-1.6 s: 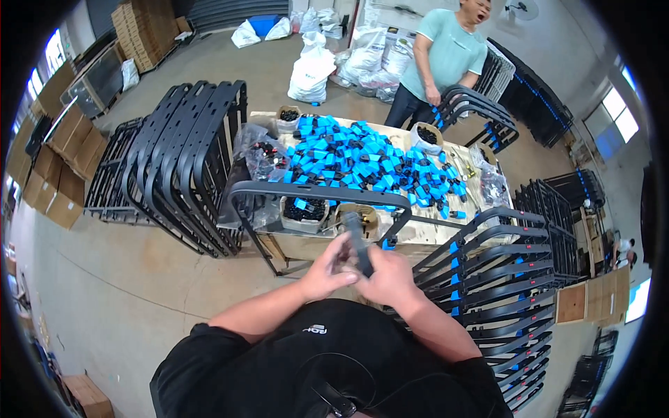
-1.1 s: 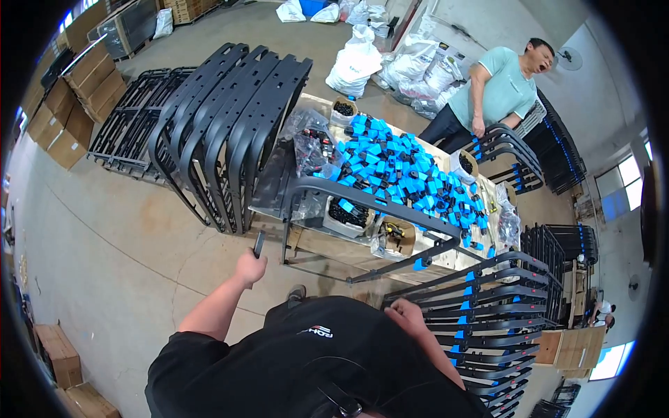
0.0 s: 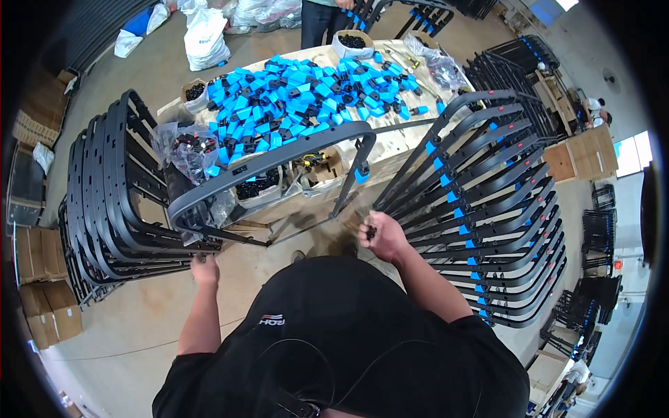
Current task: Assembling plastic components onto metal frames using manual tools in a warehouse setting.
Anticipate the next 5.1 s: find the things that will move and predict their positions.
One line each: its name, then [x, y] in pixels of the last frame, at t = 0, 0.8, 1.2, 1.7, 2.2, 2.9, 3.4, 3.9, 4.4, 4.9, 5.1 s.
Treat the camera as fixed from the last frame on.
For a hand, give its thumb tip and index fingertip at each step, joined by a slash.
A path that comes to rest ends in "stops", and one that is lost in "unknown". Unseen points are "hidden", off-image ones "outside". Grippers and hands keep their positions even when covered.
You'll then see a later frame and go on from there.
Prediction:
handful of small black bolts and nuts: [370, 232] [373, 201] [370, 196] hidden hidden hidden hidden hidden hidden hidden hidden
left hand: [211, 256]/[205, 254] [379, 208]/[377, 194] [368, 197]/[365, 189] [345, 174]/[347, 178] [344, 171]/[347, 182] [343, 174]/[346, 180] [331, 174]/[335, 179] [341, 172]/[346, 182] [344, 172]/[348, 181] [294, 175]/[287, 176] [251, 186]/[242, 181]
right hand: [372, 212]/[369, 223] [383, 167]/[356, 183] [368, 173]/[361, 187] [357, 172]/[360, 170] [359, 174]/[363, 171] [359, 174]/[362, 172] [358, 174]/[362, 170] [358, 173]/[362, 169] [359, 173]/[363, 169] [367, 177]/[369, 180] [370, 199]/[372, 201]

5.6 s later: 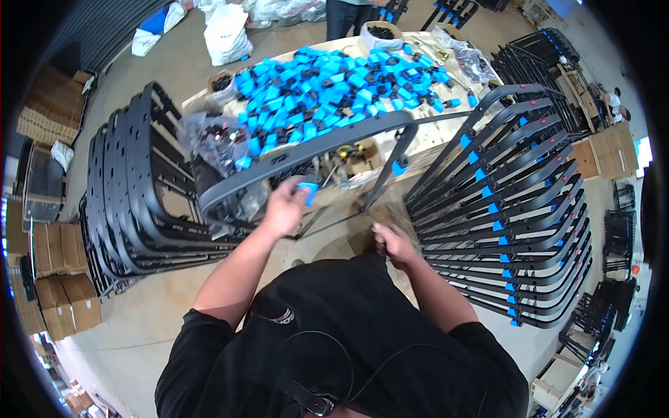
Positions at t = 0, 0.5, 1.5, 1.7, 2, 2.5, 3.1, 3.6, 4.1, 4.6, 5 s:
blue and black plastic clip: [306, 192] [288, 245] [252, 240] [255, 241] [251, 238] [247, 239] [249, 238] [244, 234] stops
handful of small black bolts and nuts: hidden [274, 258] hidden hidden hidden hidden hidden [252, 255] hidden hidden hidden
left hand: [303, 191]/[298, 180] [268, 267]/[262, 245] [231, 240]/[233, 239] [230, 240]/[233, 238] [229, 234]/[233, 237] [230, 230]/[235, 232] [240, 247]/[236, 232] [252, 259]/[250, 251] [244, 252]/[240, 248] [239, 234]/[236, 239] [239, 234]/[236, 239]
right hand: [377, 226]/[374, 234] [286, 229]/[263, 244] [249, 257]/[254, 247] [252, 256]/[258, 245] [249, 250]/[253, 242] [245, 249]/[248, 243] [253, 241]/[254, 241] [254, 229]/[243, 242] [251, 243]/[249, 243] [248, 227]/[252, 229] [244, 216]/[252, 230]

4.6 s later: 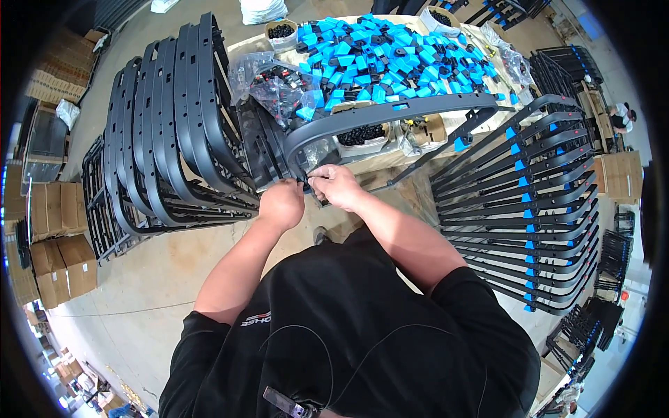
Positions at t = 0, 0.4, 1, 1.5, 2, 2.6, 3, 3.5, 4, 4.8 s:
yellow and black screwdriver: hidden hidden hidden [415, 123] [415, 123] [405, 149] [394, 173] [299, 233] [267, 197] [268, 197]
yellow Y-shaped hex wrench: hidden hidden hidden hidden hidden hidden [375, 164] [298, 211] [279, 186] [286, 185]
metal ratchet wrench: hidden hidden hidden hidden hidden hidden [394, 185] [391, 201] [369, 217] [380, 216]
left hand: [301, 186]/[293, 191] [301, 186]/[293, 191] [300, 186]/[293, 191] [299, 185]/[291, 192] [297, 186]/[290, 191] [292, 192]/[284, 198] [349, 181]/[351, 186] [294, 234]/[293, 224] [272, 182]/[273, 182] [279, 184]/[279, 180]
right hand: [310, 180]/[311, 182] [308, 167]/[312, 183] [309, 165]/[310, 184] [306, 173]/[306, 181] [360, 144]/[364, 145] [398, 130]/[396, 131] [406, 191]/[400, 183] [391, 217]/[382, 197] [369, 229]/[368, 212] [378, 229]/[380, 215]

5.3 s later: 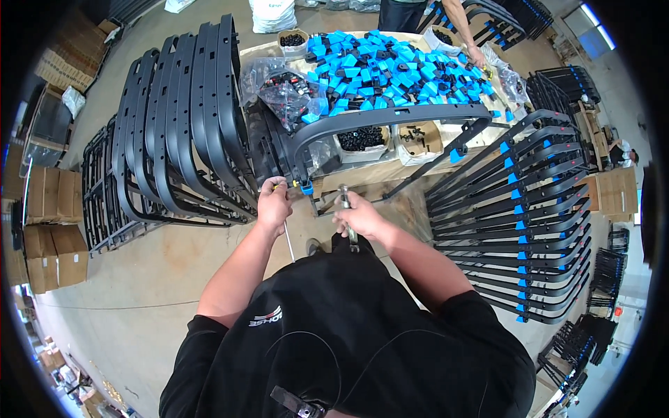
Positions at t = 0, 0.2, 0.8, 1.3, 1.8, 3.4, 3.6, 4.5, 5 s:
metal ratchet wrench: [348, 217] [319, 193] [319, 210] [316, 220] [318, 188] [320, 188] [317, 218] [322, 188] [320, 208]
right hand: [337, 213]/[337, 209] [319, 201]/[324, 189] [315, 198]/[319, 197] [309, 202]/[312, 205] [312, 207]/[315, 203] [311, 208]/[315, 209] [311, 208]/[315, 209] [316, 210]/[323, 203] [311, 213]/[317, 208]

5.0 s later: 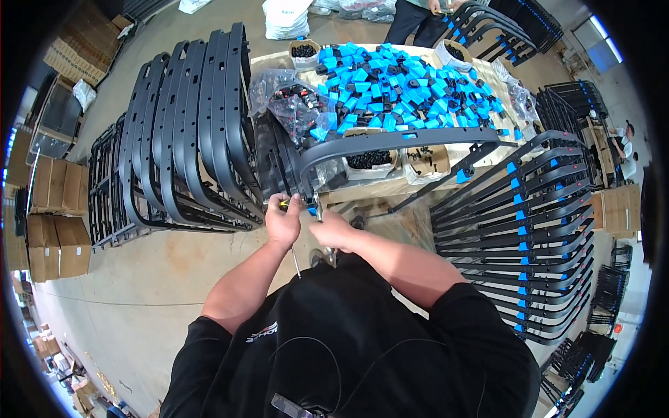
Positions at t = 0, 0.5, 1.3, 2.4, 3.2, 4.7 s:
yellow and black screwdriver: [286, 225] [286, 226] [289, 232] [294, 237] [469, 196] [471, 174]
yellow Y-shaped hex wrench: [296, 202] [294, 202] [282, 202] [303, 226] [465, 189] [460, 168]
metal ratchet wrench: [323, 225] [320, 226] [321, 222] [406, 236] [440, 183] [456, 194]
left hand: [295, 198]/[287, 202] [295, 195]/[286, 199] [303, 227]/[297, 228] [307, 235]/[303, 234] [448, 192]/[444, 192] [464, 191]/[458, 191]
right hand: [314, 230]/[320, 224] [310, 225]/[318, 223] [313, 237]/[327, 221] [399, 237]/[399, 235] [466, 197]/[459, 196] [470, 166]/[463, 170]

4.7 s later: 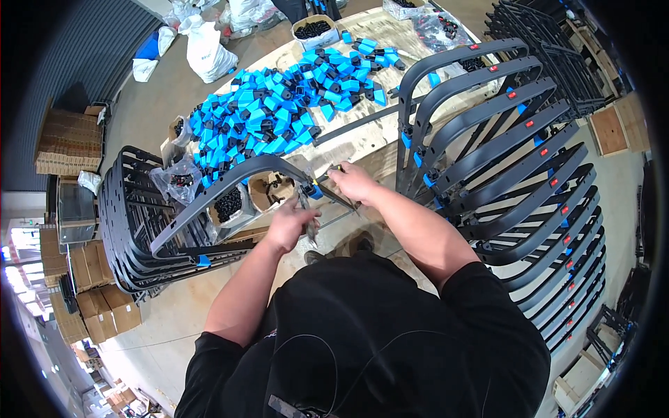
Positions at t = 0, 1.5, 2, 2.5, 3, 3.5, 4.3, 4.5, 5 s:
metal ratchet wrench: [307, 216] [310, 205] [326, 218] [318, 208] [304, 215] [296, 216] [296, 219] [292, 228] [298, 207]
left hand: [315, 211]/[315, 210] [328, 212]/[333, 216] [334, 218]/[336, 218] [330, 215]/[326, 220] [311, 217]/[307, 213] [305, 201]/[311, 208] [311, 198]/[320, 203] [304, 220]/[306, 226] [304, 193]/[308, 202]

